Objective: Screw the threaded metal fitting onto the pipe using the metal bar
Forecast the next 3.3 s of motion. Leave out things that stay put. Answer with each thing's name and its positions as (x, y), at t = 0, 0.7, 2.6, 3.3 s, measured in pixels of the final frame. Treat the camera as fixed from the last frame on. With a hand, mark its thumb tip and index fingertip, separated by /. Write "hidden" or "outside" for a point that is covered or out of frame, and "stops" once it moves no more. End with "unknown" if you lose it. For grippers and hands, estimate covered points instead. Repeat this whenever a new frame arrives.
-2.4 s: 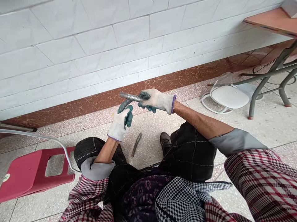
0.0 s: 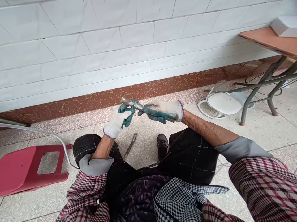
metal pipe with shiny threaded end: (143, 109) (143, 103) (148, 96) (147, 106)
left hand: (134, 112)/(135, 106) (136, 110)/(134, 109) (137, 106)/(141, 105) (138, 112)/(140, 109)
right hand: (142, 111)/(140, 116) (144, 105)/(145, 108) (148, 100)/(150, 101) (147, 106)/(149, 107)

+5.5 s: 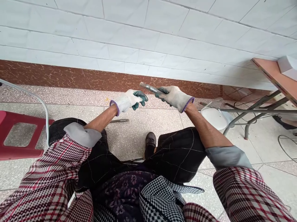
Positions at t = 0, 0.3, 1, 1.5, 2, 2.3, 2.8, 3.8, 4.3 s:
metal pipe with shiny threaded end: (158, 92) (156, 99) (158, 94) (153, 107) (158, 93) (155, 102) (154, 99) (142, 94) (133, 94)
left hand: (145, 100)/(147, 98) (141, 98)/(145, 98) (143, 99)/(147, 95) (141, 100)/(144, 99) (144, 99)/(148, 98) (140, 102)/(144, 100) (142, 99)/(146, 97) (142, 88)/(144, 85) (141, 89)/(146, 89)
right hand: (154, 96)/(155, 97) (153, 103)/(152, 104) (153, 96)/(156, 98) (153, 112)/(153, 111) (154, 96)/(155, 97) (153, 107)/(153, 106) (153, 100)/(155, 101) (137, 94)/(140, 97) unknown

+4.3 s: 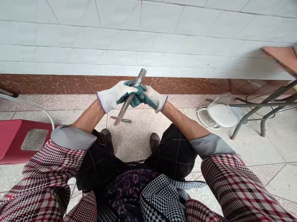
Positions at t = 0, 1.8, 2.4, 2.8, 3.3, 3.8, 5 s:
metal pipe with shiny threaded end: (131, 96) (128, 96) (128, 104) (123, 97) (127, 101) (118, 98) (124, 101)
left hand: (138, 91)/(143, 90) (137, 97)/(135, 98) (132, 106)/(134, 106) (129, 97)/(129, 97) (133, 103)/(135, 104) (125, 100)/(127, 100) (129, 104)/(131, 103)

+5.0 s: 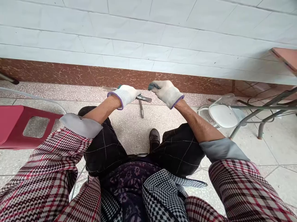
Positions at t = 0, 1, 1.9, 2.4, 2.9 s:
left hand: (133, 97)/(135, 97) (137, 97)/(138, 97) (135, 97)/(136, 98) (136, 90)/(135, 91) (141, 95)/(140, 97)
right hand: (151, 89)/(149, 91) (152, 90)/(148, 93) (150, 92)/(146, 94) (145, 99)/(143, 101) (151, 89)/(147, 92)

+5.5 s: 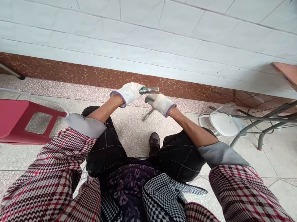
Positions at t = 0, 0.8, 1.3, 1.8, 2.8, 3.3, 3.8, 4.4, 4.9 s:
metal pipe with shiny threaded end: (135, 92) (135, 93) (131, 97) (132, 92) (129, 96) (136, 93) (132, 98) (130, 93) (138, 96)
left hand: (143, 93)/(142, 94) (142, 93)/(142, 94) (136, 100)/(137, 101) (140, 91)/(139, 93) (135, 98)/(136, 98) (143, 94)/(142, 96) (138, 100)/(139, 101) (138, 92)/(137, 93) (144, 98)/(144, 99)

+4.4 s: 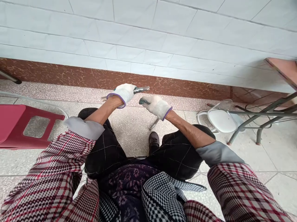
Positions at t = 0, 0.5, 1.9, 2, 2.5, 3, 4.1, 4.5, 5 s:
metal pipe with shiny threaded end: (127, 93) (135, 96) (127, 94) (126, 94) (134, 93) (127, 99) (130, 98) (128, 90) (133, 101)
left hand: (134, 92)/(134, 94) (141, 98)/(141, 99) (134, 94)/(134, 95) (133, 95)/(134, 96) (139, 98)/(142, 97) (130, 102)/(132, 102) (134, 101)/(138, 102) (136, 89)/(136, 91) (138, 103)/(139, 104)
right hand: (142, 103)/(140, 104) (150, 93)/(148, 95) (143, 103)/(142, 104) (145, 100)/(144, 102) (148, 95)/(145, 96) (146, 106)/(146, 106) (152, 95)/(149, 96) (146, 100)/(144, 101) (150, 96)/(148, 97)

